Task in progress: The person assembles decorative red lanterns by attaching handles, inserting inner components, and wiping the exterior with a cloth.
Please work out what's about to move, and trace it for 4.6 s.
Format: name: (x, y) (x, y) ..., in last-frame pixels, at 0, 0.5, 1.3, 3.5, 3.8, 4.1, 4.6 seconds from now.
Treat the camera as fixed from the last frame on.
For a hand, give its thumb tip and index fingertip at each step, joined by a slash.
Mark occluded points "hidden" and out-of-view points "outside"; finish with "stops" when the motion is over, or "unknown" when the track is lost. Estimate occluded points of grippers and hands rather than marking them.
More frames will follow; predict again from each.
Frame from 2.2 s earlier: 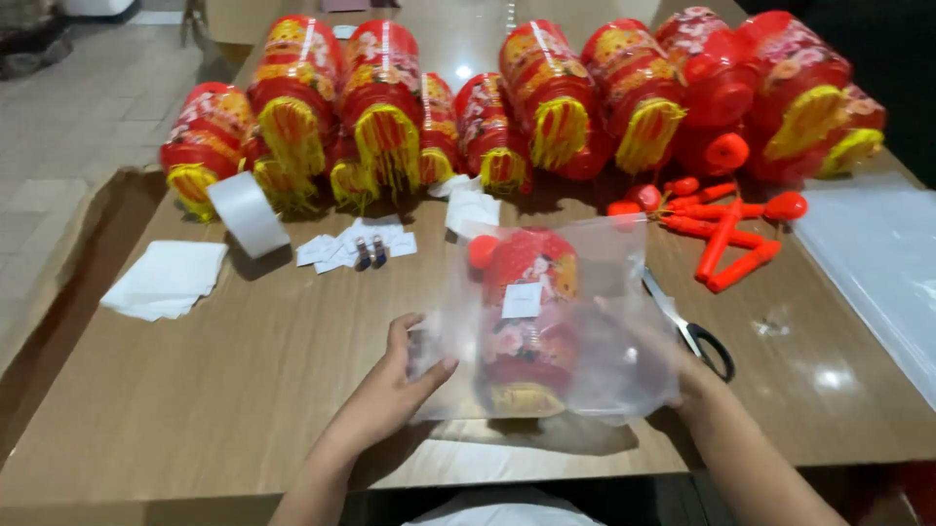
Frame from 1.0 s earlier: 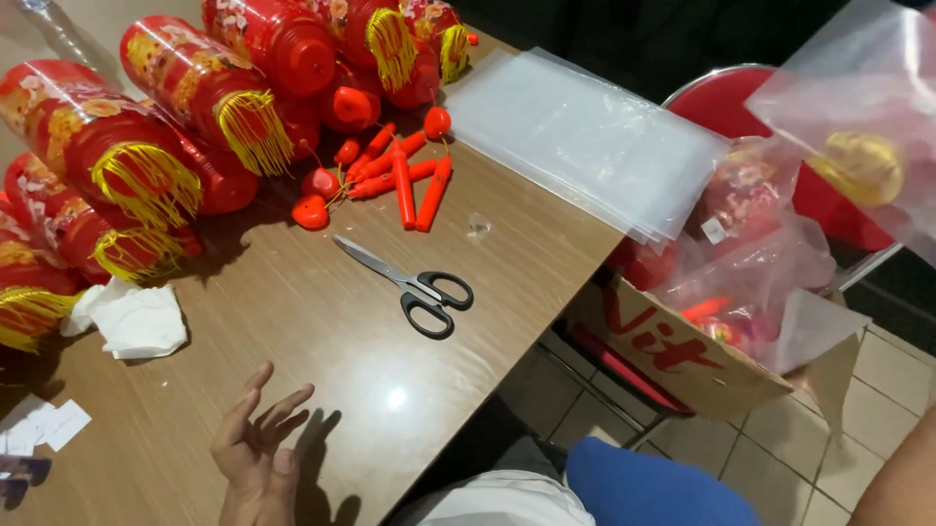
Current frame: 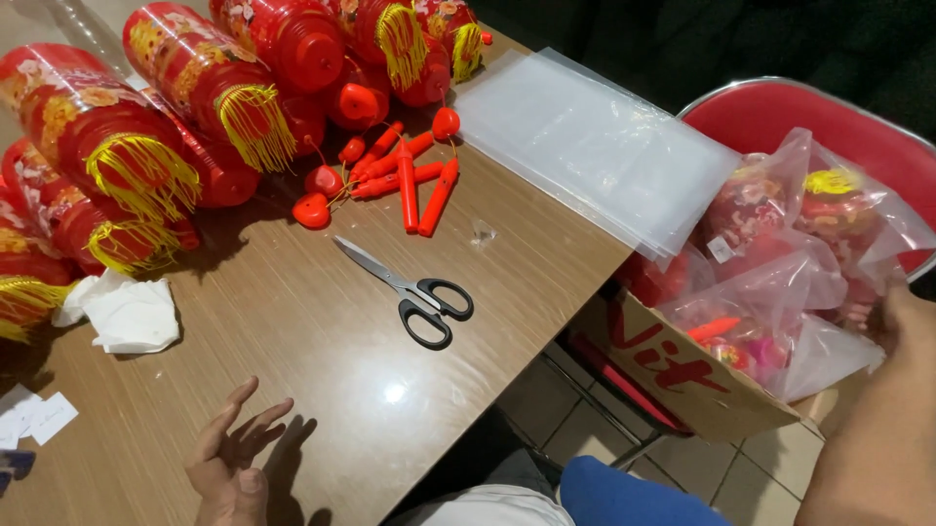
red lantern with yellow tassel: outside outside outside hidden hidden (185, 359) (225, 352)
red tubular lantern handle: hidden hidden hidden hidden (50, 445) (175, 455) (192, 442)
left hand: (252, 475)/(231, 411) (182, 452)/(178, 393) (148, 446)/(155, 392) outside (35, 442)/outside (132, 429)/(108, 407) (186, 445)/(140, 407)
right hand: (882, 262)/(854, 295) (828, 141)/(787, 172) (128, 239)/(149, 233) unknown

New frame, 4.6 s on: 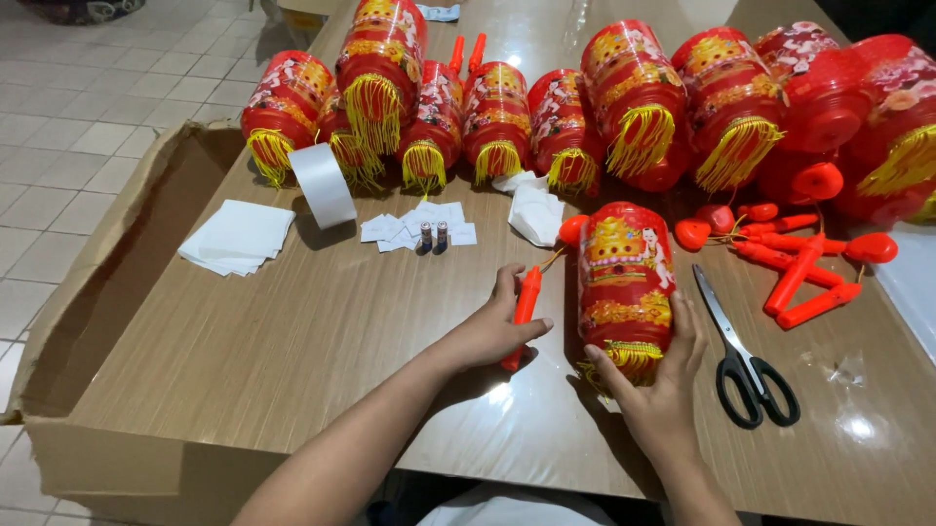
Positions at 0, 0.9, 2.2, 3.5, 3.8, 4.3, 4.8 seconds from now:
red lantern with yellow tassel: (624, 285) (644, 290) stops
red tubular lantern handle: (521, 316) (536, 317) stops
left hand: (549, 320)/(526, 271) (537, 306)/(533, 286) (554, 316)/(559, 298) (191, 354)/(188, 347) (196, 356)/(204, 342) (352, 280)/(346, 260) (550, 255)/(566, 250)
right hand: (594, 355)/(674, 293) (877, 323)/(914, 314) (721, 388)/(700, 345) (560, 434)/(539, 404) (561, 432)/(542, 408) (614, 430)/(601, 427) outside

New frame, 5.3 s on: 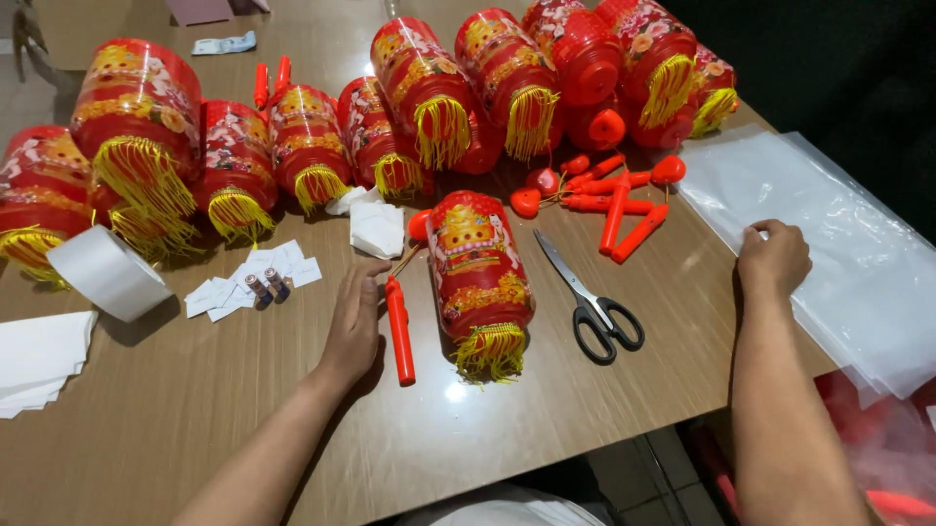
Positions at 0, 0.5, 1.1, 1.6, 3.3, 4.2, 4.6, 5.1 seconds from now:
red lantern with yellow tassel: (478, 273) (478, 273) (478, 273) (478, 273) hidden (431, 212) (432, 229) (379, 248)
red tubular lantern handle: (399, 332) (399, 332) (399, 332) (399, 332) hidden (408, 349) (366, 317) (408, 327)
clear plastic bag: (819, 248) (799, 257) (341, 428) (406, 417) (417, 370) stops
left hand: (366, 279)/(391, 268) (360, 274)/(384, 260) (170, 382)/(258, 348) (255, 436)/(216, 407) (287, 313)/(271, 273) (412, 345)/(427, 333) (365, 297)/(367, 307) (396, 342)/(383, 285)
right hand: (756, 231)/(751, 233) (864, 242)/(866, 234) (509, 502)/(479, 488) (507, 160)/(509, 186) unknown

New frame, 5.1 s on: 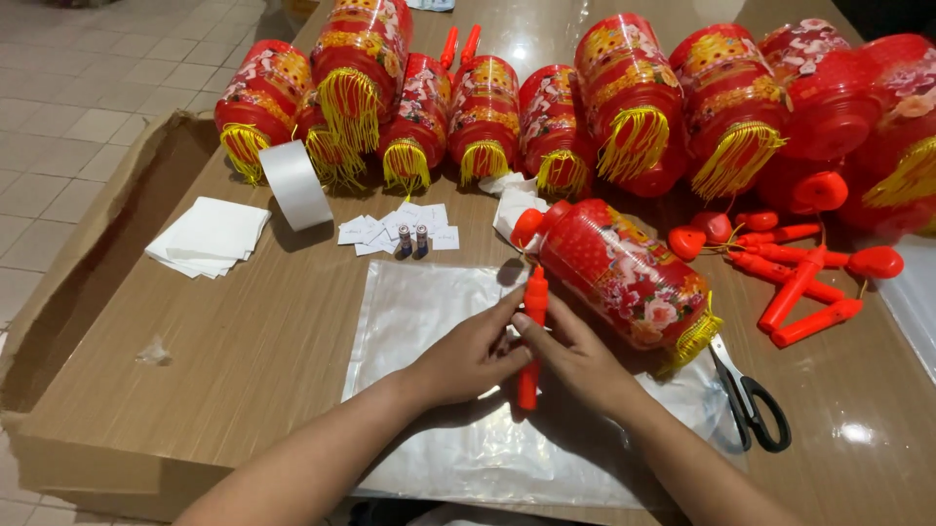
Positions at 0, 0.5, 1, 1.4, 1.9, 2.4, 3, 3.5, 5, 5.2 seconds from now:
red tubular lantern handle: (532, 336) (553, 362) (523, 343) (539, 333) (542, 331) (537, 330) (535, 333) (538, 337) (460, 292) (392, 246)
left hand: (531, 353)/(532, 291) (522, 326)/(537, 312) (514, 312)/(498, 326) (526, 335)/(520, 320) (522, 333)/(522, 311) (523, 337)/(524, 312) (526, 336)/(512, 326) (526, 334)/(507, 340) (494, 300)/(487, 290) (426, 240)/(423, 243)
right hand: (519, 316)/(507, 284) (535, 339)/(515, 338) (518, 355)/(510, 331) (540, 347)/(518, 331) (537, 349)/(523, 324) (536, 340)/(520, 328) (534, 351)/(526, 334) (530, 365)/(527, 337) (554, 300)/(554, 273) (490, 277)/(488, 255)

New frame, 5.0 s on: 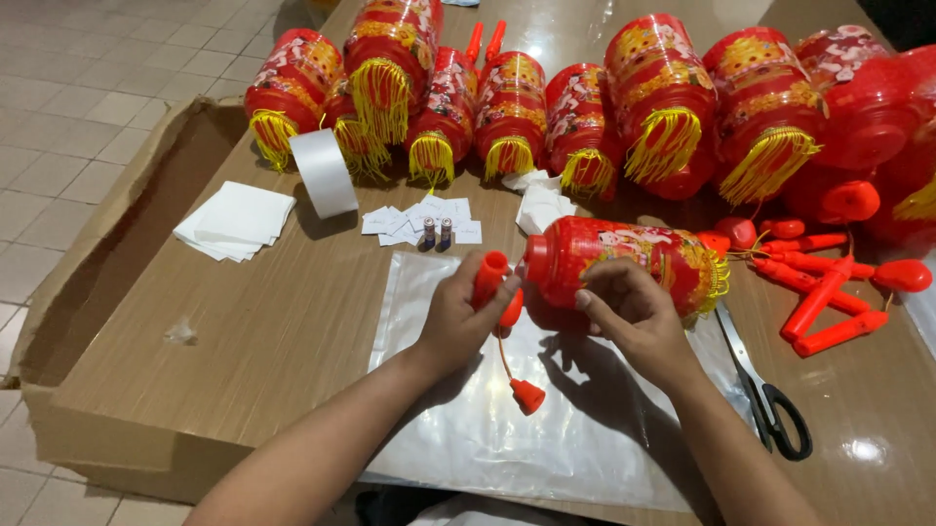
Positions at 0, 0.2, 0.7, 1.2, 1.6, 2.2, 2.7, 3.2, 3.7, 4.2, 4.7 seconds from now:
red tubular lantern handle: (486, 285) (421, 236) (384, 216) (481, 275) (497, 285) (501, 290) (495, 297) (489, 281) (638, 246) (608, 339) (565, 340)
small blue battery: (427, 234) (441, 234) (484, 233) (548, 232) (533, 259) hidden hidden hidden hidden hidden hidden
small blue battery: (445, 235) (442, 232) (434, 226) (577, 269) (567, 283) (552, 257) (532, 261) (500, 257) (700, 208) (579, 303) hidden
left hand: (520, 294)/(513, 284) (456, 231)/(451, 234) (405, 205)/(399, 205) (504, 279)/(485, 248) (514, 298)/(510, 262) (512, 303)/(514, 280) (518, 304)/(521, 276) (509, 293)/(494, 260) (512, 376)/(539, 340) (534, 382)/(548, 366) (543, 353)/(541, 323)
right hand: (581, 296)/(582, 269) (519, 270)/(517, 249) (430, 237)/(423, 217) (550, 247)/(537, 221) (536, 274)/(528, 250) (534, 261)/(533, 222) (502, 280)/(499, 240) (509, 297)/(500, 252) (649, 267)/(641, 220) (593, 330)/(592, 295) (560, 353)/(554, 321)

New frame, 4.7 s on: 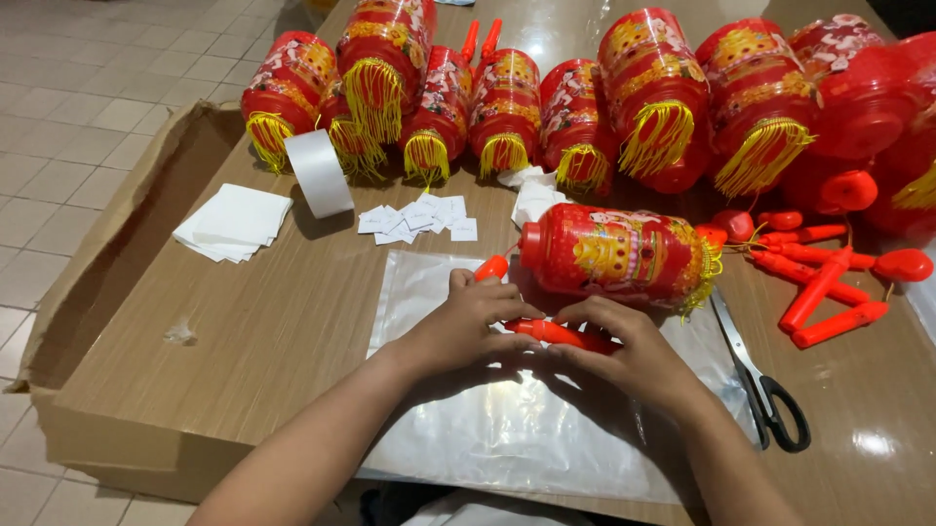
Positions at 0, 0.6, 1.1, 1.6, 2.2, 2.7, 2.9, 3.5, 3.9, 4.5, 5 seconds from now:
red tubular lantern handle: (563, 336) (563, 336) (559, 336) (564, 339) (568, 329) (570, 322) (569, 321) (565, 320) (568, 316) (573, 318) (582, 316)
left hand: (541, 350)/(539, 320) (541, 342)/(536, 329) (539, 331)/(532, 333) (539, 351)/(544, 326) (541, 341)/(544, 316) (539, 338)/(540, 313) (539, 335)/(540, 309) (537, 330)/(539, 302) (537, 326)/(538, 300) stops
right hand: (558, 350)/(552, 318) (549, 351)/(547, 324) (551, 352)/(547, 327) (553, 350)/(548, 326) (572, 344)/(560, 317) (580, 347)/(578, 321) (585, 334)/(570, 319) (589, 321)/(571, 329) (593, 325)/(580, 320) (592, 324)/(583, 323) (590, 332)/(588, 307)

